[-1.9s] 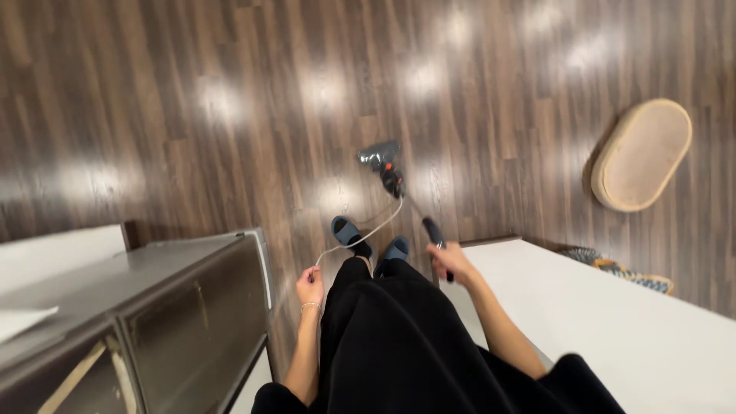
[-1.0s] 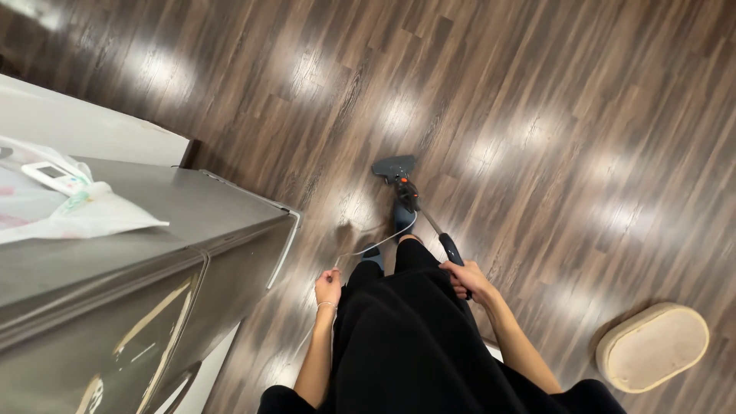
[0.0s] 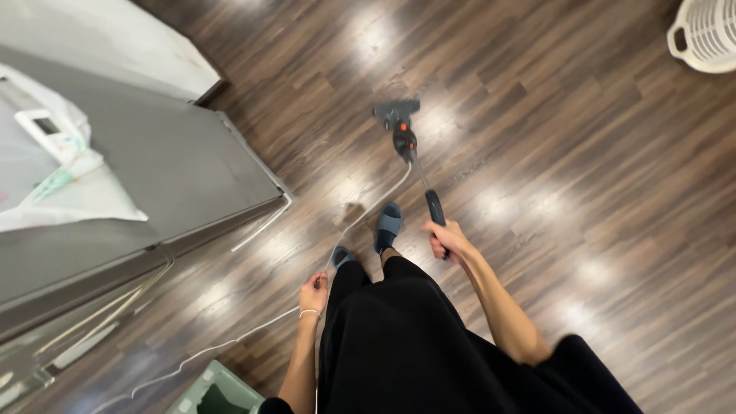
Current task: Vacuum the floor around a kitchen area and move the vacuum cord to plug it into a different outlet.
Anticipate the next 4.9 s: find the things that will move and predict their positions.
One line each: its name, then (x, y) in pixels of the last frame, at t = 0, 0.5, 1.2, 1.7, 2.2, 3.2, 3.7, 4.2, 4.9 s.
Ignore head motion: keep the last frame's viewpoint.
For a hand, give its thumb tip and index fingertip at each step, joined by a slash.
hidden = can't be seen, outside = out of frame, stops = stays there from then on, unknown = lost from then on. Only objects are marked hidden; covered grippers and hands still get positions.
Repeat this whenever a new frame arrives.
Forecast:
dark gray stick vacuum cleaner: (406, 145) (340, 131) (257, 98) (220, 100) (197, 81) (268, 181) (268, 200) (284, 153) (295, 143)
light gray power cord with plug: (339, 239) (316, 231) (273, 228) (281, 207) (283, 211) (276, 234) (254, 290) (279, 190) (291, 169)
left hand: (324, 272)/(323, 274) (299, 262)/(299, 264) (256, 224)/(258, 227) (262, 226)/(263, 229) (267, 242)/(270, 244) (256, 264)/(255, 262) (272, 248)/(277, 234) (287, 200)/(281, 182) (304, 149)/(297, 143)
right hand: (424, 226)/(436, 232) (381, 199)/(396, 205) (303, 179)/(314, 185) (289, 158)/(303, 160) (263, 132)/(271, 133) (299, 238)/(306, 247) (280, 234)/(277, 253) (289, 186)/(297, 205) (316, 140)/(318, 149)

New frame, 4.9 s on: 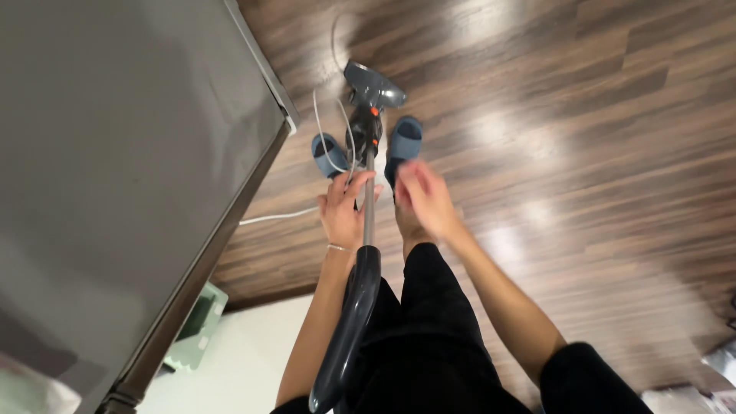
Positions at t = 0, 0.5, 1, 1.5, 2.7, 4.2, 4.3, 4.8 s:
dark gray stick vacuum cleaner: (368, 173) (373, 160) (375, 154) (387, 134) (378, 143) outside outside hidden
left hand: (382, 192)/(373, 175) (383, 178)/(376, 163) (383, 170)/(378, 153) (386, 159)/(368, 138) (341, 219)/(336, 213) outside outside outside
right hand: (406, 176)/(401, 188) (383, 138)/(380, 111) (384, 134)/(384, 109) (403, 165)/(398, 126) (393, 161)/(399, 139) unknown

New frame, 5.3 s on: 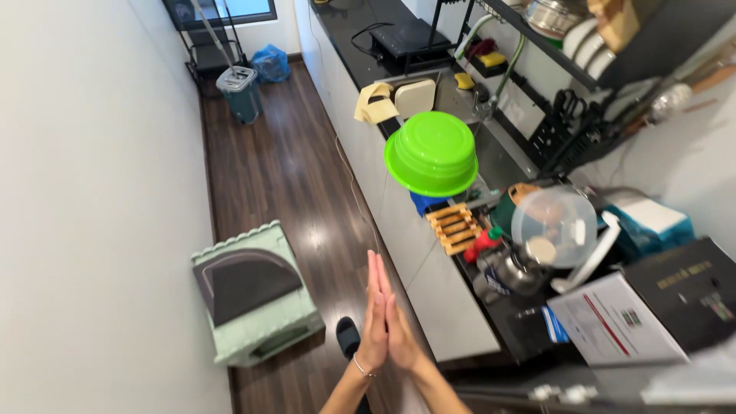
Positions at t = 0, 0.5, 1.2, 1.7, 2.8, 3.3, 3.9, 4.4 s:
light gray power cord with plug: (357, 198) (357, 198) (357, 198) (357, 198) (357, 198) (357, 198) outside outside
left hand: (378, 293)/(368, 256) (346, 110)/(342, 105) (299, 9)/(296, 12) outside outside outside outside outside
right hand: (395, 294)/(381, 260) (358, 114)/(350, 111) (306, 11)/(299, 13) outside outside outside outside outside

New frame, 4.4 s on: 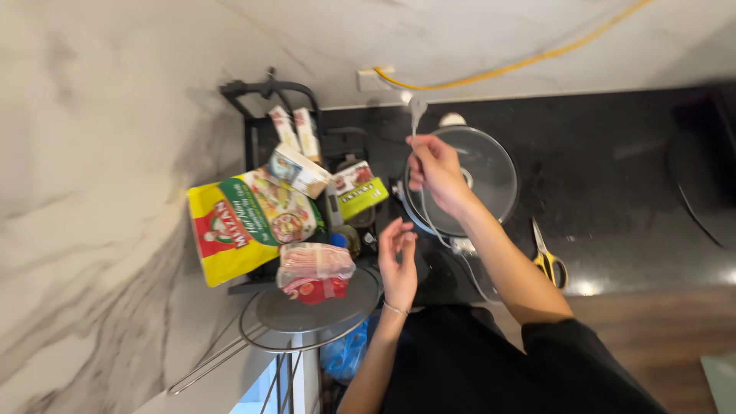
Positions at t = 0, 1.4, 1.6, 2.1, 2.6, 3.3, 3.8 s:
light gray power cord with plug: (420, 184) outside outside outside outside outside outside
left hand: (411, 237)/(403, 221) outside outside outside outside outside outside
right hand: (416, 141)/(410, 143) outside outside outside outside outside outside

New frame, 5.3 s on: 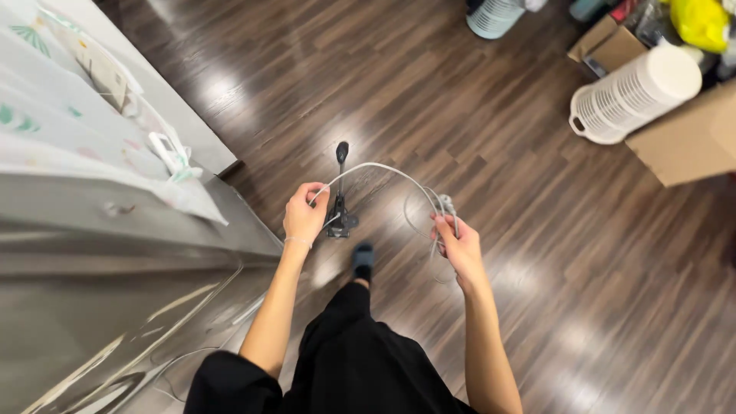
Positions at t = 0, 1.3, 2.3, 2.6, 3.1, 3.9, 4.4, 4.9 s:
dark gray stick vacuum cleaner: (339, 207) (316, 92) (251, 30) (230, 34) (218, 69) (194, 69) (199, 64) (203, 65)
light gray power cord with plug: (414, 190) outside outside outside outside outside outside outside
left hand: (329, 193)/(322, 188) (320, 11)/(301, 15) outside outside outside outside outside outside
right hand: (439, 220)/(432, 220) outside outside outside outside outside outside outside

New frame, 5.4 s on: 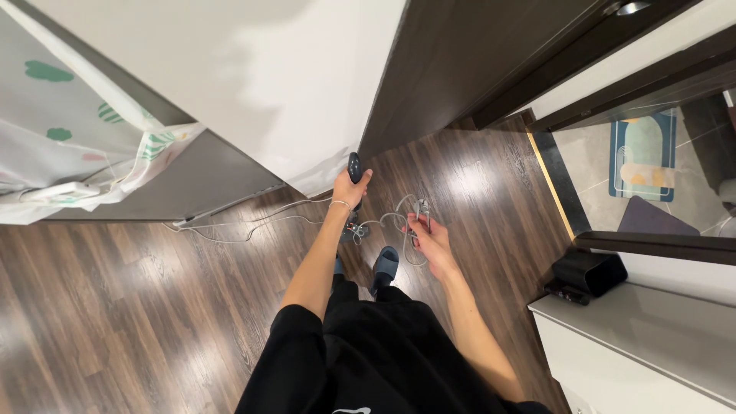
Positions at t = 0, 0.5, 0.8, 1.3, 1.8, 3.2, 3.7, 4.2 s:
light gray power cord with plug: (408, 221) (412, 218) (414, 220) (420, 223) (473, 240) (546, 139) (548, 89) (540, 83)
dark brown wooden door: (466, 63) (466, 63) (466, 63) (466, 63) (466, 63) (466, 63) outside outside
left hand: (370, 169)/(360, 178) (372, 159)/(355, 150) (367, 169)/(343, 152) (368, 198)/(346, 183) (433, 248)/(433, 241) (485, 176)/(479, 179) (504, 146)/(500, 154) (514, 141)/(509, 150)
right hand: (411, 219)/(407, 218) (421, 215)/(417, 216) (421, 216)/(417, 217) (433, 218)/(426, 217) (506, 230)/(493, 231) (677, 63)/(667, 58) (607, 15)/(604, 15) (590, 20)/(593, 24)

